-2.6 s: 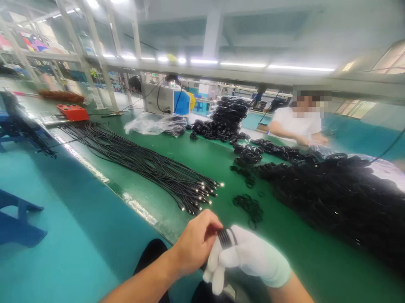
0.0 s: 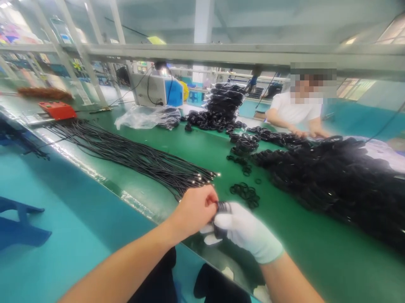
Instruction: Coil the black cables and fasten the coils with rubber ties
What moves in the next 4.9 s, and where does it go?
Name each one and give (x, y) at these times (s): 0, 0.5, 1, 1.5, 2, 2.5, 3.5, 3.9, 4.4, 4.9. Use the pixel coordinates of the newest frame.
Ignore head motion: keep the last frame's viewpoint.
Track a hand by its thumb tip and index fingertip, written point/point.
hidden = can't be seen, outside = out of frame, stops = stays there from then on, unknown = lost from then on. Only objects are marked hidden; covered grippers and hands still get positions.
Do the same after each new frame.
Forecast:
black cable: (221, 219) (218, 221) (222, 215) (224, 223) (271, 195) (269, 195) (248, 202) (228, 209) (242, 210) (243, 207)
black rubber tie: hidden hidden hidden hidden hidden (242, 189) (225, 215) (231, 224) (232, 220) (234, 205)
left hand: (215, 205)/(217, 207) (213, 211)/(213, 208) (211, 212)/(214, 206) (212, 209)/(218, 204) (222, 194)/(222, 193) (243, 195)/(241, 200) (221, 221)/(226, 210) (229, 232)/(235, 204) (216, 215)/(221, 226) (228, 197)/(234, 188)
right hand: (215, 220)/(204, 214) (209, 224)/(204, 228) (213, 208)/(206, 209) (217, 225)/(210, 219) (257, 192)/(251, 187) (258, 187)/(256, 182) (235, 213)/(231, 197) (220, 223)/(221, 193) (229, 227)/(227, 207) (238, 222)/(226, 195)

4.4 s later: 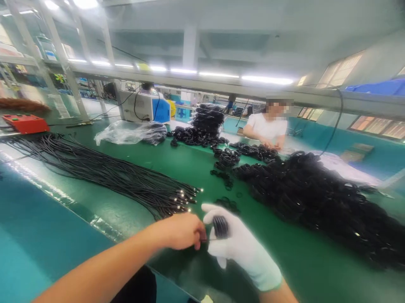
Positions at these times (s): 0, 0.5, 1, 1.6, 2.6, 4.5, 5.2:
black cable: (220, 227) (220, 224) (211, 227) (203, 230) (213, 207) hidden hidden
black cable: hidden hidden hidden hidden hidden (166, 202) (207, 210)
black rubber tie: (212, 239) (212, 223) (211, 225) hidden hidden hidden hidden
left hand: (196, 235)/(201, 247) (206, 215)/(212, 205) (205, 216)/(215, 205) (193, 217)/(206, 214) (194, 198)/(195, 193) (153, 193)/(161, 194) (192, 205)/(196, 206)
right hand: (207, 247)/(207, 225) (215, 241)/(205, 213) (217, 208)/(197, 224) (201, 241)/(195, 216) (213, 211)/(213, 200) unknown

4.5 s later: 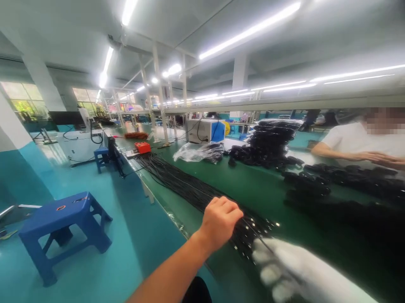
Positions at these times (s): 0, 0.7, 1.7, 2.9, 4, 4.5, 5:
black cable: (248, 226) (308, 253) (342, 287) (331, 290) (308, 293) (310, 296) (312, 281)
left hand: (234, 212)/(240, 215) (280, 238)/(284, 241) (323, 251)/(322, 257) (283, 288)/(283, 299) (294, 292)/(288, 288) (272, 255)/(272, 269) (290, 291)/outside

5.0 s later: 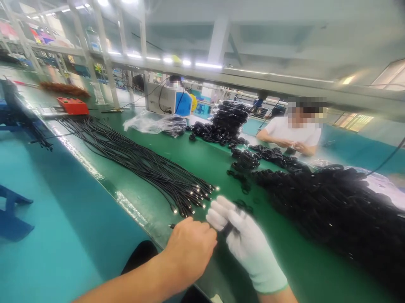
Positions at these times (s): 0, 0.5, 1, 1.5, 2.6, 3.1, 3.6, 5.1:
black cable: (227, 229) (217, 253) (189, 267) (241, 294) (237, 235) (202, 273) (224, 253) (203, 277)
left hand: (210, 239)/(207, 248) (214, 231)/(212, 229) unknown
right hand: (232, 209)/(223, 198) (212, 240)/(196, 242) (205, 294)/(182, 271) outside (274, 219)/(256, 213) (212, 257)/(177, 255) (236, 234)/(213, 220) (215, 274)/(199, 258)

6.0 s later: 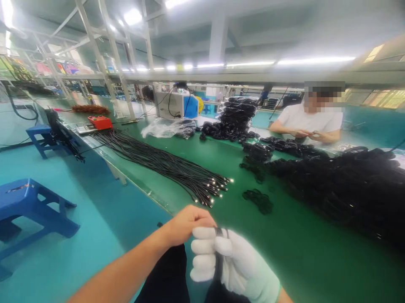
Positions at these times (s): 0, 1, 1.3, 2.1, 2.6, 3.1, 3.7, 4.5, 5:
black cable: (219, 255) (222, 243) (223, 251) (224, 240) (221, 241) (222, 253) (231, 252) (237, 220) (237, 217)
left hand: (212, 228)/(215, 237) (220, 229)/(213, 225) (220, 226)/(213, 228) (216, 222)/(218, 224) (213, 237)/(215, 231) (213, 236)/(226, 232) (218, 233)/(234, 238) (228, 207)/(236, 202) (227, 206)/(229, 204)
right hand: (220, 243)/(215, 243) (221, 232)/(206, 225) (218, 239)/(209, 240) (220, 243)/(206, 246) (216, 259)/(203, 271) (214, 274)/(208, 297) (247, 243)/(222, 250) (235, 225)/(219, 215) (233, 214)/(222, 210)

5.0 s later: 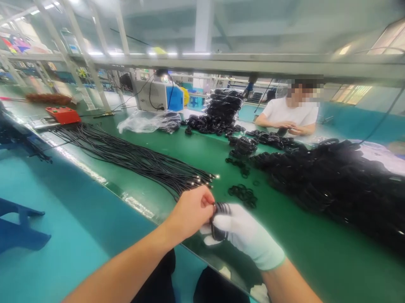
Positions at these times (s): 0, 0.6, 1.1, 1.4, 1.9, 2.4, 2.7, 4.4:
black cable: (220, 221) (216, 221) (220, 214) (217, 224) (222, 220) (225, 223) (228, 219) (221, 215)
black rubber tie: hidden hidden hidden hidden hidden hidden (236, 188) (225, 229)
left hand: (210, 208)/(213, 206) (210, 211)/(216, 211) (215, 231)/(213, 229) (205, 212)/(214, 209) (218, 211)/(218, 209) (227, 189)/(227, 190) (233, 186)/(233, 189) (222, 239)/(225, 214)
right hand: (215, 220)/(205, 215) (208, 233)/(201, 225) (215, 212)/(208, 213) (211, 232)/(203, 224) (212, 228)/(210, 224) (221, 241)/(208, 224) (221, 233)/(211, 219) (214, 232)/(218, 195)

